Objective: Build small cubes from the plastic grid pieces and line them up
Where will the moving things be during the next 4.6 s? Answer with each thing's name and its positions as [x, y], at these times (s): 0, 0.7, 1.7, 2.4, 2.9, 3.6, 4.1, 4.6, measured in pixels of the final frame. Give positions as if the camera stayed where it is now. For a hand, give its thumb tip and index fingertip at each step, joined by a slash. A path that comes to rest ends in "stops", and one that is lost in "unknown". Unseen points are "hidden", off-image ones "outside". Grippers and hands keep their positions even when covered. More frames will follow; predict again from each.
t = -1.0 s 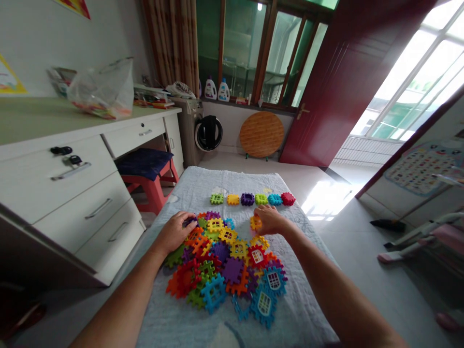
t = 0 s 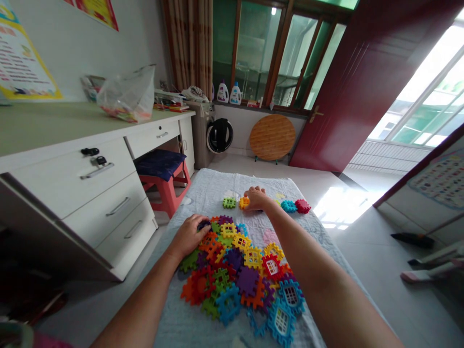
yellow grid piece: [273, 251] [272, 248] [281, 228] [272, 235] [272, 241] [274, 237] stops
yellow window grid piece: [253, 258] [253, 258] [253, 258] [253, 258] [259, 251] [272, 236] [276, 231] [275, 234]
right hand: [246, 212]/[245, 198] [278, 252]/[273, 247] [282, 227]/[277, 221] [267, 242]/[265, 232] [264, 245]/[265, 244] [275, 244]/[273, 237] [273, 240]/[272, 224] [273, 242]/[273, 226]

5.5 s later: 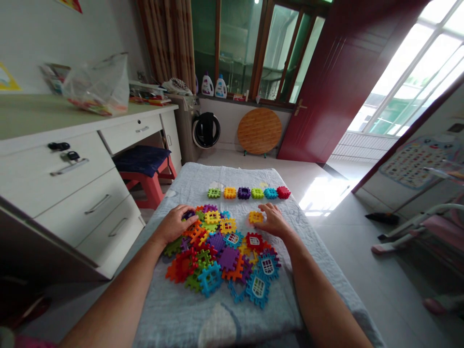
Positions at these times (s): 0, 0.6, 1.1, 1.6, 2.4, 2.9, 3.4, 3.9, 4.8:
yellow grid piece: [255, 220] [239, 195] [230, 193] [230, 193] hidden hidden hidden hidden hidden
yellow window grid piece: [255, 217] [239, 193] [230, 190] stops
yellow window grid piece: [227, 226] [227, 226] [227, 226] [227, 226] [234, 218] [246, 221] stops
blue grid piece: [225, 216] [225, 216] [225, 216] [225, 216] [225, 216] [225, 216] [226, 215] [239, 209] [258, 218]
right hand: [256, 224]/[257, 209] [239, 202]/[240, 190] [230, 197]/[232, 187] [232, 199]/[232, 187] [240, 217]/[238, 214] [249, 227]/[246, 223] [230, 221]/[224, 210] [248, 212]/[243, 209] [250, 221]/[250, 216]

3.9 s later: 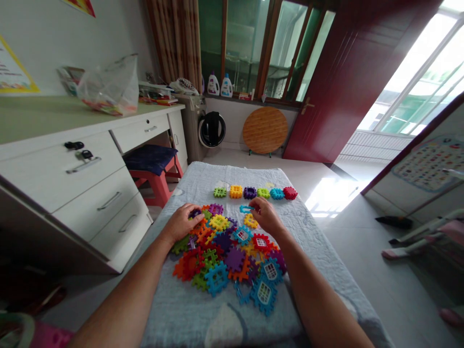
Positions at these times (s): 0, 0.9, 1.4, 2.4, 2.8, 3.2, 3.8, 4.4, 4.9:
yellow window grid piece: [251, 221] [252, 221] [244, 193] [236, 189] stops
blue grid piece: [246, 209] [265, 218] [265, 218] [265, 218] [265, 218] hidden hidden hidden hidden
blue piece with white window: [242, 235] [242, 235] [242, 235] [242, 235] [243, 229] [249, 220] [255, 214] [268, 217] [268, 217]
right hand: [254, 212]/[249, 209] [256, 221]/[256, 216] [244, 201]/[243, 190] [241, 203]/[239, 195] [243, 238]/[241, 228] [251, 214]/[245, 215] [254, 220]/[253, 206] [265, 225]/[265, 213] [266, 225]/[266, 208]

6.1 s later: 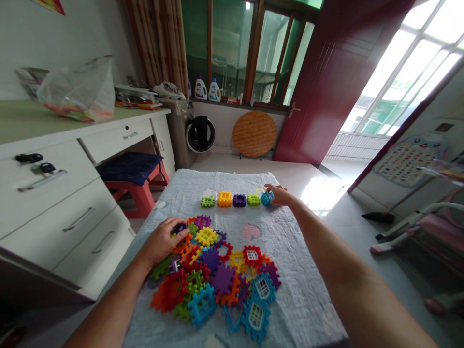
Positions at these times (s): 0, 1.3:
right hand: [273, 203]/[264, 187] [236, 254]/[234, 244]

